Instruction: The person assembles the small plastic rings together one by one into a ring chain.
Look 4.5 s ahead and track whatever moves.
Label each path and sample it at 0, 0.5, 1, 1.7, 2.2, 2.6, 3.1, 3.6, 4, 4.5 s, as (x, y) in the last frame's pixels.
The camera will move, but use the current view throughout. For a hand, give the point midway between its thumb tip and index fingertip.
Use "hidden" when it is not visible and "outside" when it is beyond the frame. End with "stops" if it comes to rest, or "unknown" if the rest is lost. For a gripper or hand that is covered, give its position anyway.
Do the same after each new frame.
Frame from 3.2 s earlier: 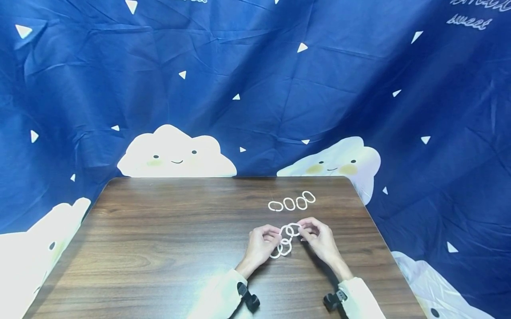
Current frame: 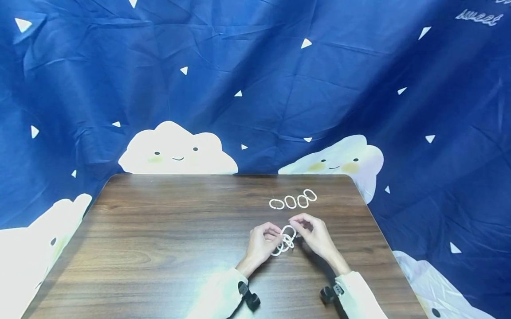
right hand: (296, 222) (304, 214) (314, 205) (321, 198) (319, 195) (319, 195) (318, 197) (318, 198) (319, 200) (320, 202)

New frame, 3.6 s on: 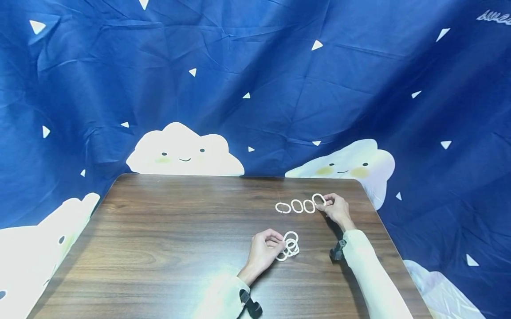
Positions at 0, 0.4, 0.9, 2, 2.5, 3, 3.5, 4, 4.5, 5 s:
white plastic ring: (319, 200) (317, 203) (317, 206) (320, 214) (317, 217) (313, 220) (313, 224) (309, 227) stops
right hand: (326, 202) (327, 204) (327, 206) (330, 215) (328, 219) (325, 223) (323, 226) (320, 230) stops

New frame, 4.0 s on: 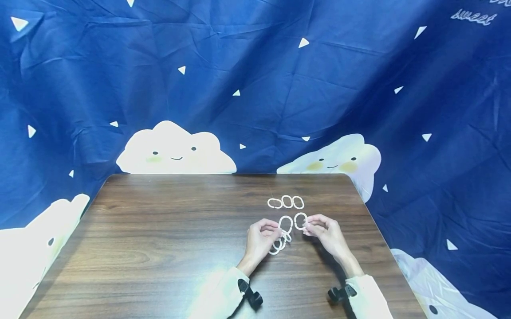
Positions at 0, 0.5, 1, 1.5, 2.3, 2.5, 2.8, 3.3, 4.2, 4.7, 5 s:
white plastic ring: (300, 221) (299, 223) (299, 224) (299, 226) (300, 226) (296, 227) (297, 225) (296, 220) (291, 220) (288, 221) (285, 219)
right hand: (311, 223) (309, 225) (309, 226) (308, 227) (308, 228) (306, 229) (306, 228) (304, 225) (301, 224) (298, 224) (302, 216)

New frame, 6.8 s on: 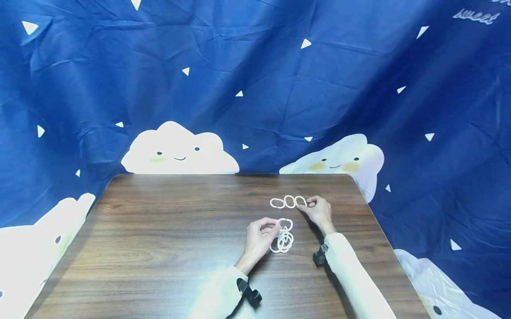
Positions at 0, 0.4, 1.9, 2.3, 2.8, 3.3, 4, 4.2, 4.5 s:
white plastic ring: (301, 202) (301, 202) (305, 201) (305, 203) (305, 201) (304, 201) (297, 210) (294, 212) (293, 216)

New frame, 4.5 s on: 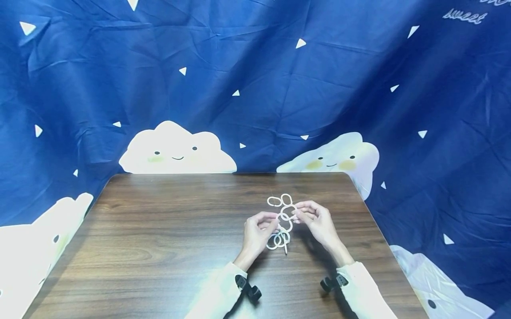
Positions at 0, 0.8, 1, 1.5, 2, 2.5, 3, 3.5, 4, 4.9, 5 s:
white plastic ring: (289, 213) (287, 215) (285, 217) (287, 217) (290, 218) (289, 220) (289, 221) (287, 221) (284, 220) stops
right hand: (301, 209) (298, 212) (298, 214) (299, 213) (301, 211) (298, 213) (298, 213) (295, 213) (294, 207) (302, 195) (301, 196)

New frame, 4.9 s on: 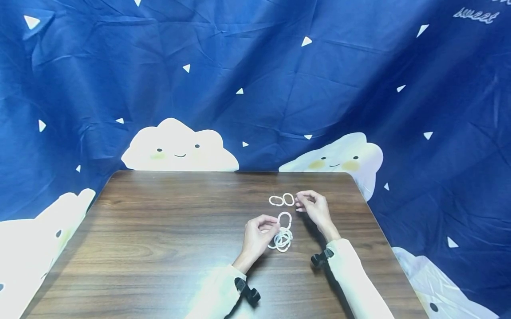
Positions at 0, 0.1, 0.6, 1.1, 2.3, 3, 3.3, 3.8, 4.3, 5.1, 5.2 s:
white plastic ring: (288, 199) (288, 199) (288, 199) (288, 199) (290, 198) (295, 202) (296, 203) (296, 206) stops
right hand: (304, 195) (304, 196) (300, 199) (298, 200) (298, 201) (304, 201) (305, 203) (306, 206) stops

